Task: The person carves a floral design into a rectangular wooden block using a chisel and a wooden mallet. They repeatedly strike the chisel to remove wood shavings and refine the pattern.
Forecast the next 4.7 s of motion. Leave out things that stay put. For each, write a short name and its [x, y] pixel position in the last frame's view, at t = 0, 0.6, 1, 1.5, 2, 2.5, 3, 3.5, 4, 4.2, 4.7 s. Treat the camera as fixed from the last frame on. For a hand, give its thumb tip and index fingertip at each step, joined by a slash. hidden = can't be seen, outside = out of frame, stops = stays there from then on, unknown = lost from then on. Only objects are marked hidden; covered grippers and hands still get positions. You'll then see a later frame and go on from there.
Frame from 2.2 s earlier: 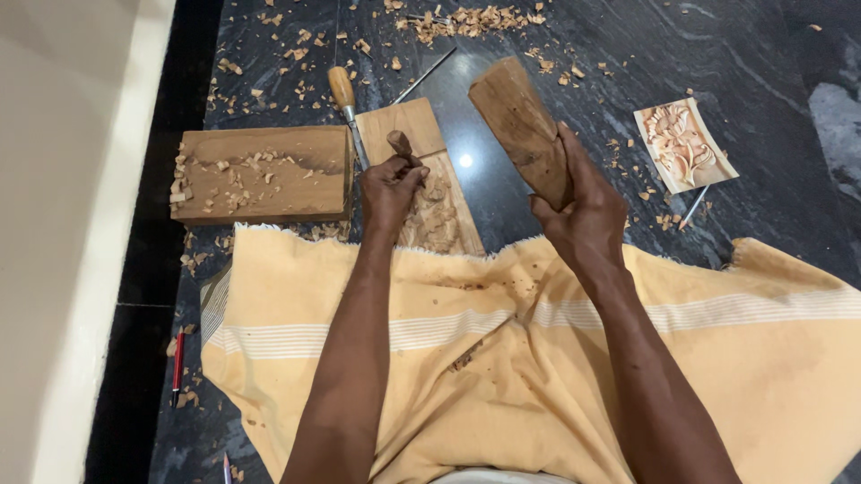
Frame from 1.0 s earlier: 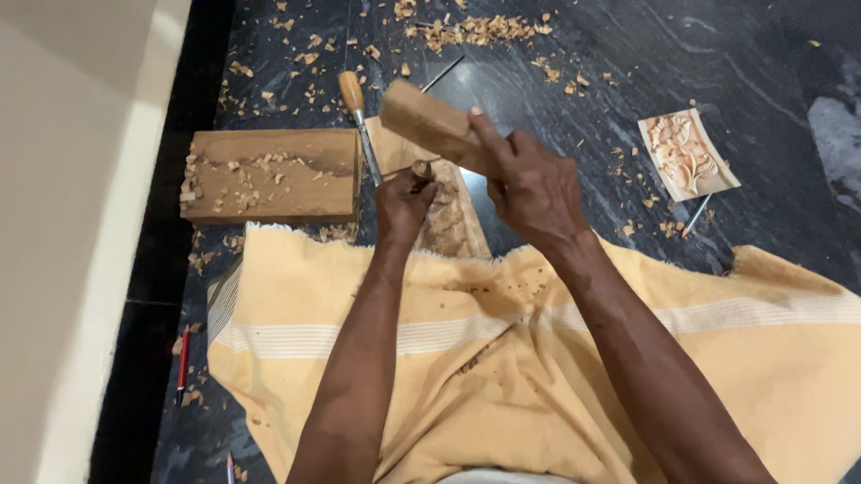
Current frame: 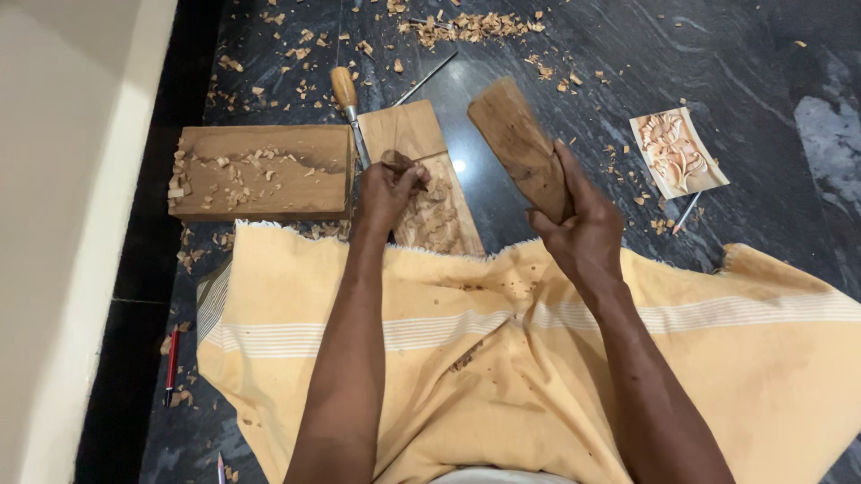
wooden mallet: [522, 147] [419, 128] [487, 131] [502, 118] [442, 151] [517, 140] [511, 134] [462, 147] [450, 136] [431, 172] [528, 146]
small dark-handled chisel: [404, 167] [411, 175] [396, 170] [399, 168] [424, 178] [390, 163] [406, 169] [416, 175] [415, 174] [415, 193] [389, 169]
left hand: [420, 168]/[423, 169] [426, 177]/[421, 176] [413, 165]/[417, 169] [416, 167]/[420, 171] [428, 183]/[433, 171] [402, 164]/[403, 158] [418, 172]/[422, 169] [424, 177]/[430, 169] [425, 179]/[429, 179] [422, 194]/[430, 181] [400, 166]/[403, 165]
right hand: [528, 214]/[560, 139] [477, 166]/[456, 116] [507, 198]/[530, 125] [513, 194]/[553, 112] [498, 192]/[481, 139] [524, 208]/[559, 139] [518, 203]/[558, 131] [497, 203]/[517, 138] [485, 197]/[503, 132] [489, 200]/[465, 156] [522, 214]/[564, 144]

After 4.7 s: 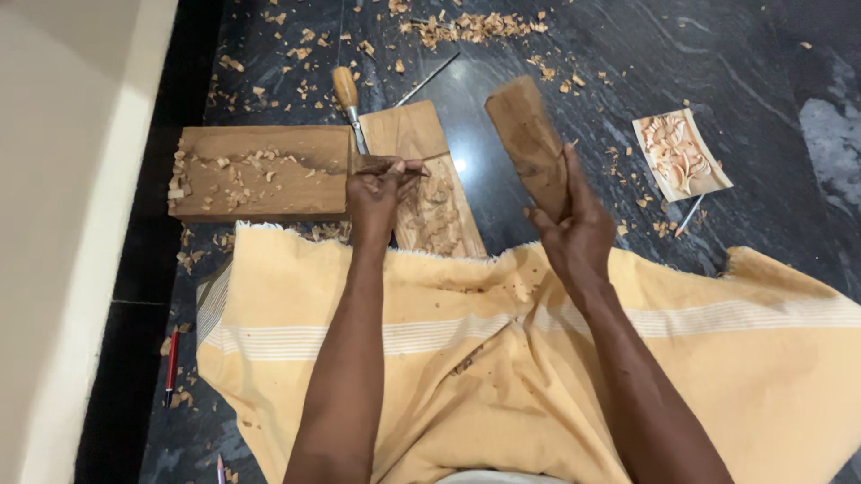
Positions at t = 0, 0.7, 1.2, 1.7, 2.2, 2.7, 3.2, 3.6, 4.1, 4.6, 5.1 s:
wooden mallet: [530, 145] [508, 121] [455, 153] [531, 191] [525, 189] [535, 201] [535, 201] [535, 201] [535, 201] [535, 201] [577, 200]
small dark-handled chisel: [390, 165] [413, 170] [415, 172] [339, 143] [380, 120] [529, 181] [569, 204] [576, 199] [584, 188] [552, 189] [502, 205]
floral carved wooden block: [425, 187] [425, 187] [425, 187] [425, 187] [425, 187] [425, 187] [433, 192] [460, 172] [456, 197] [445, 190] [445, 190]
left hand: [401, 163]/[404, 162] [424, 176]/[424, 173] [420, 174]/[424, 167] [356, 138]/[353, 123] [388, 114]/[391, 108] [513, 186]/[507, 169] [494, 222]/[412, 196] [486, 237]/[448, 155] [427, 258]/[452, 180] [562, 190]/[557, 164] [543, 218]/[551, 198]
right hand: [524, 213]/[569, 143] [513, 198]/[559, 120] [499, 201]/[497, 146] [518, 227]/[529, 211] [515, 204]/[536, 168] [520, 197]/[516, 198] [562, 200]/[557, 207] [566, 196]/[560, 202] [575, 188]/[570, 195] [557, 199]/[555, 199] [556, 237]/[586, 215]

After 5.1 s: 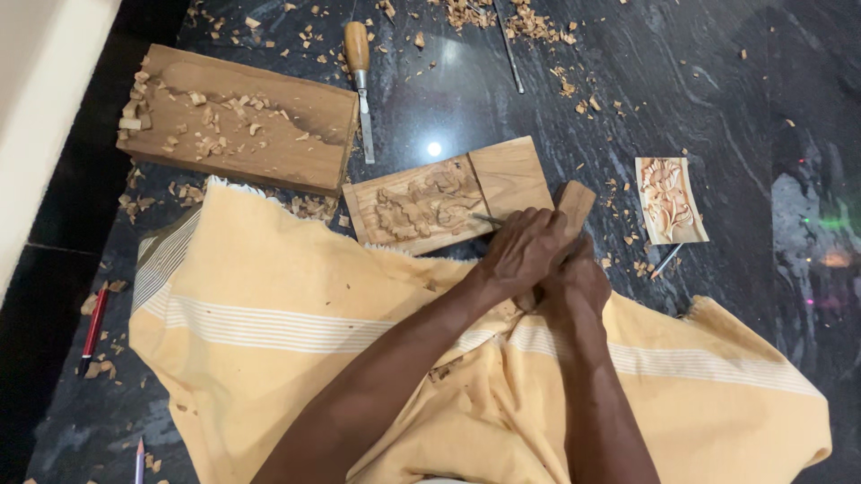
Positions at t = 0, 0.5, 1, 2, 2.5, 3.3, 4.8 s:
wooden mallet: [565, 231] [653, 250] [585, 258] [577, 254] [602, 242] [627, 243] [618, 222]
small dark-handled chisel: [503, 225] [502, 218] [503, 215] [497, 207] [486, 201] [503, 209] [496, 195]
left hand: [542, 247]/[555, 230] [547, 229]/[550, 228] [537, 226]/[548, 227] [534, 225]/[547, 218] [526, 217]/[541, 210] [532, 225]/[546, 221] [532, 202]/[545, 196]
right hand: [543, 266]/[575, 249] [628, 279]/[628, 274] [563, 284]/[600, 257] [542, 289]/[582, 250] [557, 274]/[596, 242] [566, 277]/[622, 244] [561, 260]/[601, 228]

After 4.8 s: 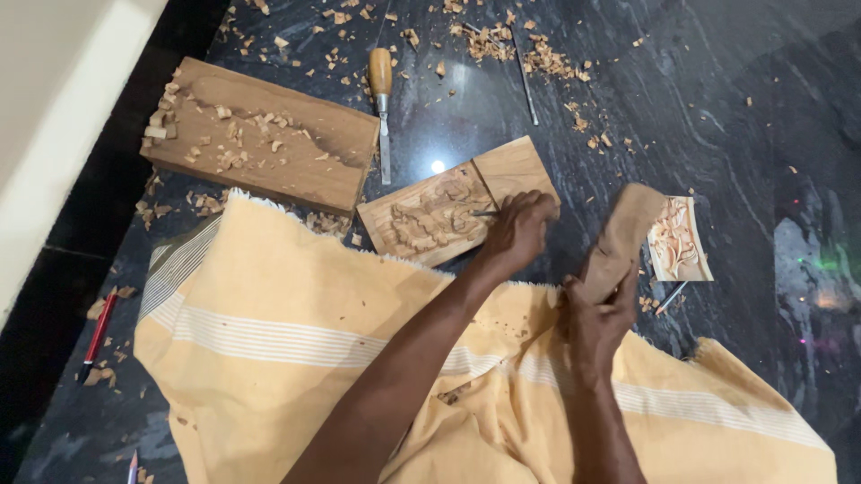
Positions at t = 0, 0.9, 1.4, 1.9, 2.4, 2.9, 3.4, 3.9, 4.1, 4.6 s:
wooden mallet: [618, 246] [591, 223] [621, 196] [580, 195] [566, 190] [582, 189] [641, 259] [628, 249] [628, 248] [599, 220]
left hand: [537, 221]/[550, 217] [531, 218]/[545, 207] [531, 206]/[541, 196] [526, 200]/[531, 185] [521, 197]/[523, 178] [520, 182]/[518, 156] [537, 222]/[549, 210] [537, 217]/[546, 207] [532, 217]/[539, 205] [530, 220]/[540, 204]
right hand: [564, 279]/[602, 251] [564, 267]/[612, 221] [576, 241]/[599, 212] [570, 235]/[601, 194] [563, 236]/[591, 186] [568, 237]/[600, 190] [607, 296]/[643, 261] [593, 287]/[629, 249] [592, 287]/[630, 248] [565, 269]/[598, 226]

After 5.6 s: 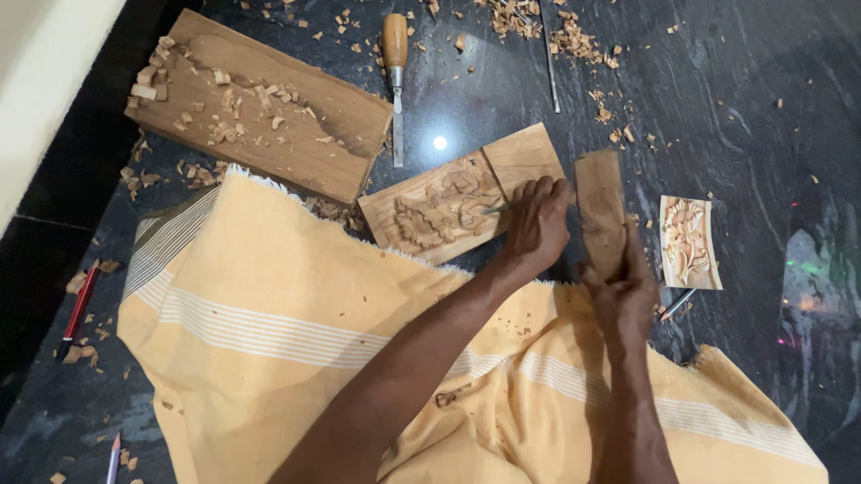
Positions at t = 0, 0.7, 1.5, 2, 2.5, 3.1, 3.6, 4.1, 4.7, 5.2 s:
wooden mallet: [601, 216] [588, 218] [610, 215] [616, 233] [619, 248] [654, 265] [605, 281] [599, 282] [608, 274] [626, 244]
small dark-handled chisel: [511, 206] [503, 207] [506, 209] [503, 212] [509, 202] [503, 218] [512, 194] [538, 218] [521, 213] [521, 214]
left hand: [553, 214]/[566, 201] [543, 208]/[555, 195] [551, 208]/[558, 201] [542, 226]/[555, 215] [540, 246]/[549, 244] [528, 240]/[543, 237] [540, 244]/[541, 250] [575, 238]/[594, 217] [562, 224]/[574, 199] [557, 227]/[575, 214]
right hand: [587, 260]/[626, 224] [579, 262]/[607, 222] [584, 260]/[628, 225] [573, 277]/[597, 240] [578, 289]/[608, 259] [596, 299]/[649, 269] [558, 324]/[603, 285] [571, 311]/[589, 284] [575, 300]/[584, 291] [579, 284]/[619, 257]

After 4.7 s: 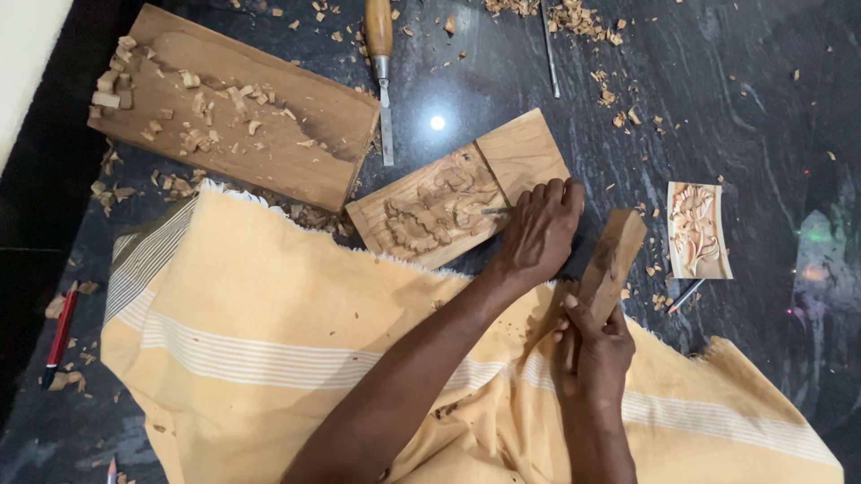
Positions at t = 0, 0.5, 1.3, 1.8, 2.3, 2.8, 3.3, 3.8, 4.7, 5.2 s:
wooden mallet: [607, 273] [626, 242] [633, 243] [592, 240] [613, 244] [592, 250] [634, 257] [601, 258] [601, 247] [616, 248]
small dark-handled chisel: [514, 210] [514, 211] [506, 211] [503, 212] [501, 212] [499, 214] [499, 212] [492, 218] [498, 209] [500, 213]
left hand: [558, 220]/[571, 194] [552, 224]/[572, 210] [548, 220]/[564, 207] [544, 228]/[560, 211] [540, 229]/[555, 210] [537, 236]/[552, 227] [533, 232]/[550, 224] [524, 243]/[542, 234] [530, 232]/[548, 219] [532, 243]/[547, 228]
right hand: [572, 302]/[582, 291] [577, 285]/[619, 256] [576, 282]/[621, 252] [561, 287]/[594, 251] [562, 288]/[585, 253] [550, 292]/[587, 261] [567, 295]/[603, 271] [548, 298]/[588, 267] [550, 292]/[590, 257] [559, 283]/[592, 258]

